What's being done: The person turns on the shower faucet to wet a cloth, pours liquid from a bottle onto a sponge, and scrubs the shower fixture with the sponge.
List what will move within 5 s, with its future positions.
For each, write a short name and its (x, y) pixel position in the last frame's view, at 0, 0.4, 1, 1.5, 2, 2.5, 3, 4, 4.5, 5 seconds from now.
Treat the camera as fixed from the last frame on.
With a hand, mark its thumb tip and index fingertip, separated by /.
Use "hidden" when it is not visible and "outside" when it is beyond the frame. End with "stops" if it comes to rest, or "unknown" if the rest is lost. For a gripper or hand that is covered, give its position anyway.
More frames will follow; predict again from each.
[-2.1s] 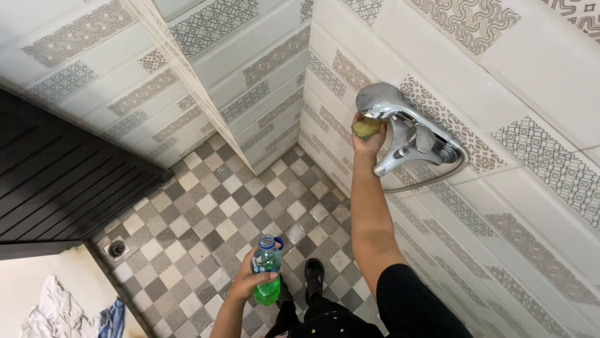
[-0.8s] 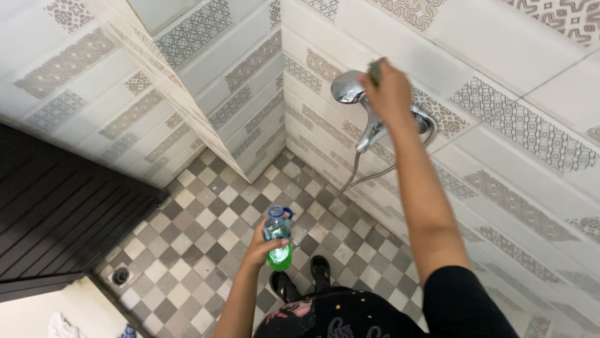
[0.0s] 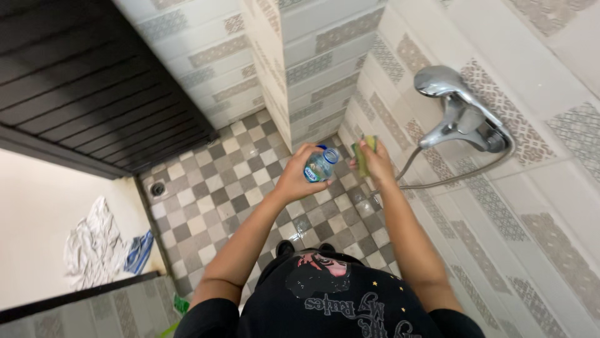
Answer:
plastic bottle of green liquid: (318, 168) (289, 180) (265, 204) (263, 205) (273, 193) (262, 204) (249, 214) (251, 219) (250, 219) (234, 239)
yellow-green sponge: (364, 156) (326, 165) (287, 188) (286, 190) (296, 171) (304, 160) (285, 155) (277, 168) (274, 177) (248, 189)
left hand: (328, 184)/(322, 153) (295, 192)/(295, 164) (270, 213)/(265, 194) (269, 216)/(263, 198) (283, 203)/(271, 179) (280, 207)/(259, 185) (269, 216)/(241, 195) (271, 220)/(249, 199) (269, 220)/(241, 204) (251, 237)/(222, 226)
right hand: (361, 141)/(360, 140) (336, 150)/(322, 150) (291, 175)/(278, 173) (289, 176)/(276, 176) (305, 154)/(284, 155) (298, 133)/(300, 146) (271, 122)/(281, 138) (257, 137)/(266, 152) (257, 152)/(267, 169) (231, 176)/(241, 185)

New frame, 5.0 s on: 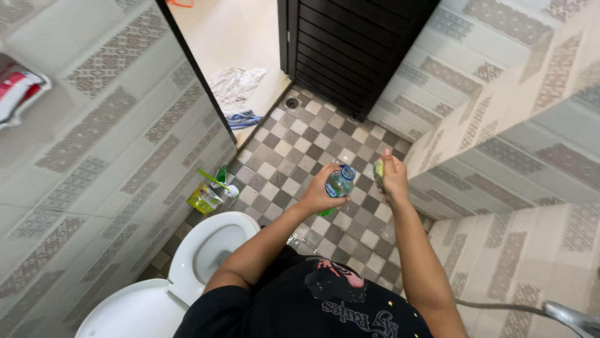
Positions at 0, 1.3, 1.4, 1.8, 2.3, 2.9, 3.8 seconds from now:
plastic bottle of green liquid: (337, 186) (311, 201) (311, 206) (335, 195) (315, 181) (296, 186) (277, 190)
yellow-green sponge: (380, 172) (332, 166) (328, 170) (347, 169) (347, 157) (340, 160) (306, 172)
left hand: (348, 199)/(341, 170) (328, 196)/(317, 188) (330, 197)/(318, 195) (352, 194)/(340, 175) (328, 190)/(314, 167) (311, 196)/(297, 172) (289, 203)/(284, 172)
right hand: (385, 151)/(379, 164) (328, 164)/(328, 166) (326, 167)/(330, 172) (343, 166)/(342, 160) (349, 145)/(341, 141) (337, 134)/(340, 154) (289, 160)/(294, 167)

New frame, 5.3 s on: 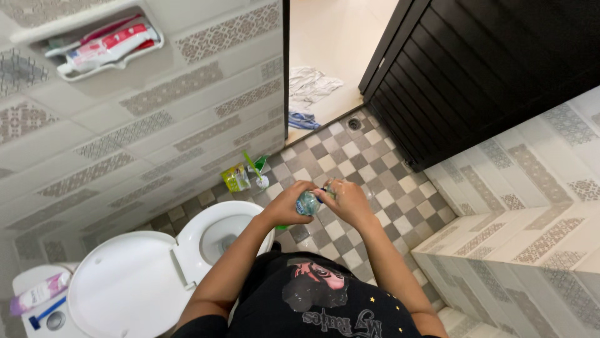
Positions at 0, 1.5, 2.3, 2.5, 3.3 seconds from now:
plastic bottle of green liquid: (306, 205) (40, 323) outside outside hidden
yellow-green sponge: (331, 191) (203, 233) (166, 249) (150, 254) (358, 251)
left hand: (310, 221)/(315, 192) (64, 292)/(32, 319) (45, 312)/outside (100, 267)/(75, 269) (352, 246)/(366, 237)
right hand: (315, 195)/(324, 190) (186, 230)/(204, 234) (165, 249)/(162, 241) (151, 254)/(147, 243) (358, 250)/(363, 241)

